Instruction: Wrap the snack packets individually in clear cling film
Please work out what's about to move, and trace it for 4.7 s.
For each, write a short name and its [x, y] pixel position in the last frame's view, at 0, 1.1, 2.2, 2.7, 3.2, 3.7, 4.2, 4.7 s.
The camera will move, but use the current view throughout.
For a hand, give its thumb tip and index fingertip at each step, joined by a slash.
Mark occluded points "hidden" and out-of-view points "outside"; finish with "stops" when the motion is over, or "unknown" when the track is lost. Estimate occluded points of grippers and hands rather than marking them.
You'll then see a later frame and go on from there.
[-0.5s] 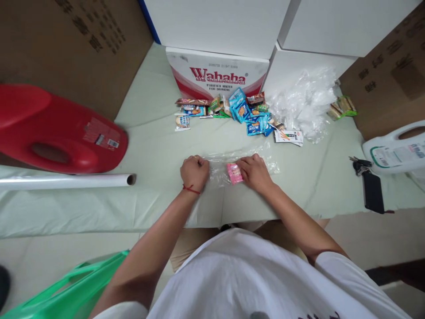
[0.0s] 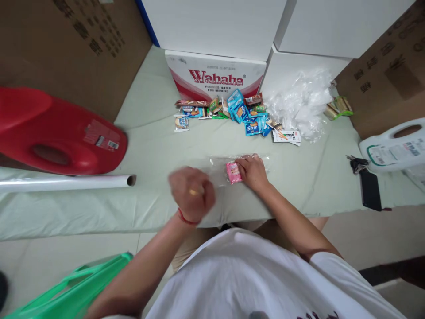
pink and yellow snack packet stack: [234, 171] [246, 172] [247, 171] [242, 173] [237, 175] [239, 174] [239, 175] [242, 172]
clear cling film sheet: [235, 167] [239, 159] [243, 163] [240, 172] [233, 176] [231, 178] [236, 177] [245, 173]
left hand: [211, 181]/[213, 180] [234, 174]/[241, 163] [240, 163]/[238, 162] [238, 162]/[225, 144] [215, 170]/[219, 169] [201, 188]/[205, 192] [223, 182]/[217, 183] [239, 171]/[235, 177]
right hand: [239, 164]/[235, 162] [245, 160]/[246, 142] [241, 149]/[244, 149] [247, 174]/[239, 173] [247, 178]/[239, 181] [251, 182]/[241, 184] [250, 185]/[243, 185] [246, 184]/[239, 185]

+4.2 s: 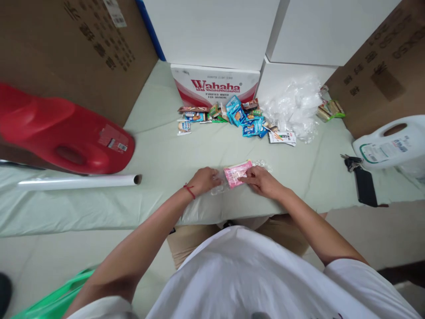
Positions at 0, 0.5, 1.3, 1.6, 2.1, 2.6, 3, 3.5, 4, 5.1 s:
pink and yellow snack packet stack: [238, 175] [241, 171] [246, 171] [246, 170] [246, 170] [233, 174] [244, 172] [244, 172] [235, 178] [234, 186]
clear cling film sheet: [234, 175] [243, 171] [255, 169] [251, 169] [251, 170] [234, 172] [244, 172] [244, 172] [235, 178] [234, 186]
left hand: [222, 181]/[216, 181] [236, 170]/[233, 174] [242, 181]/[248, 172] stops
right hand: [247, 182]/[241, 183] [244, 182]/[237, 183] [277, 159]/[273, 157] [257, 162]/[261, 164] [257, 160]/[259, 165] [237, 175]/[235, 168] [233, 193]/[232, 178] [241, 197]/[236, 189] [237, 183]/[233, 169] [239, 175]/[233, 181]

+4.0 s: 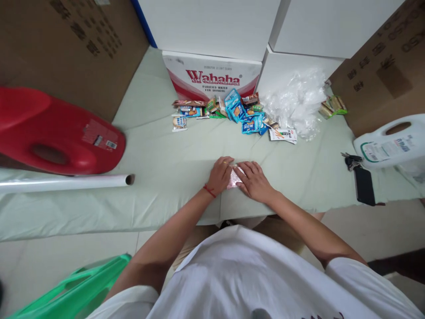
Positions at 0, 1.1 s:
pink and yellow snack packet stack: [234, 178] [233, 187]
clear cling film sheet: [234, 178] [233, 187]
left hand: [231, 166]/[237, 162] [237, 176]/[235, 169]
right hand: [237, 183]/[232, 168] [239, 176]/[233, 181]

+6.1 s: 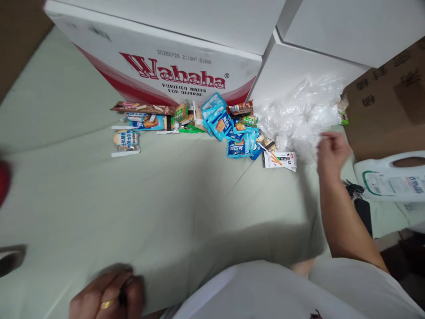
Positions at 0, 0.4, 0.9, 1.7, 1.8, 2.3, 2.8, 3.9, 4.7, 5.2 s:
clear cling film sheet: hidden [290, 149] [237, 208] [237, 208] [235, 209] [250, 214] [236, 219] [240, 211] [239, 217] [238, 218]
left hand: [135, 274]/[134, 276] [135, 275]/[140, 270] [241, 203]/[236, 204] [219, 198]/[215, 201] [217, 195]/[215, 200] [203, 195]/[219, 199] [230, 215]/[231, 205] [237, 224]/[231, 204] [234, 215]/[229, 212] [231, 212]/[230, 208]
right hand: [325, 133]/[317, 131] [288, 146]/[288, 148] [241, 215]/[236, 209] [266, 200]/[265, 196] [254, 217]/[261, 201] [262, 208]/[260, 207] [261, 208]/[260, 207] [239, 212]/[238, 207] [245, 213]/[241, 213] [240, 215]/[240, 212]

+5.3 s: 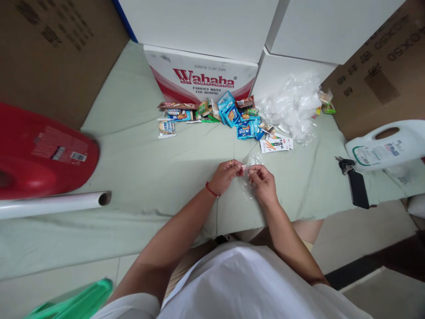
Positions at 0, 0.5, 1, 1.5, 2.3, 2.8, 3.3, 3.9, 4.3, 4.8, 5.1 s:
clear cling film sheet: [248, 175] [248, 177] [250, 174] [247, 179] [238, 175] [261, 176] [247, 180] [255, 172] [247, 184] [251, 190] [245, 189]
left hand: [244, 166]/[244, 169] [250, 174]/[241, 163] [248, 169]/[243, 171] [237, 157]/[233, 163] [231, 154]/[227, 161] [243, 167]/[238, 171] [248, 169]/[242, 175] [230, 156]/[230, 163] [212, 170]/[213, 175] [239, 178]/[237, 168] [214, 161]/[218, 165]

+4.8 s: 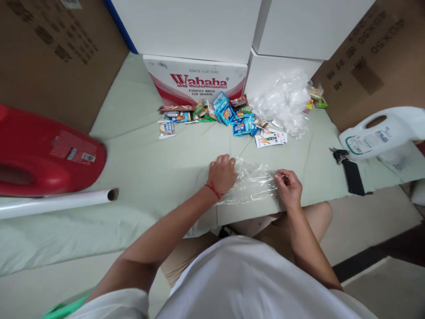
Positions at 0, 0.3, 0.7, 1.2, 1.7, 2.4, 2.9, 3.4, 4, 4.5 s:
clear cling film sheet: [248, 183] [242, 182] [231, 189] [236, 189] [237, 176] [240, 178] [235, 180] [240, 177] stops
small dark blue snack packet: [254, 131] [254, 131] [254, 131] [254, 131] [254, 131] [254, 131] [254, 131] [255, 132] [262, 129] [234, 168]
left hand: [236, 171]/[233, 162] [212, 156]/[215, 160] [193, 156]/[186, 150] [239, 164]/[238, 165] [236, 139]/[234, 138] [220, 165]/[219, 153] [218, 168]/[217, 151] stops
right hand: [276, 175]/[277, 173] [278, 183]/[282, 176] [273, 186]/[271, 184] [275, 185]/[273, 185] [270, 176]/[270, 176] [282, 186]/[283, 188] [241, 157]/[239, 147] [252, 136]/[256, 129] [259, 131]/[263, 134] [238, 174]/[232, 163]

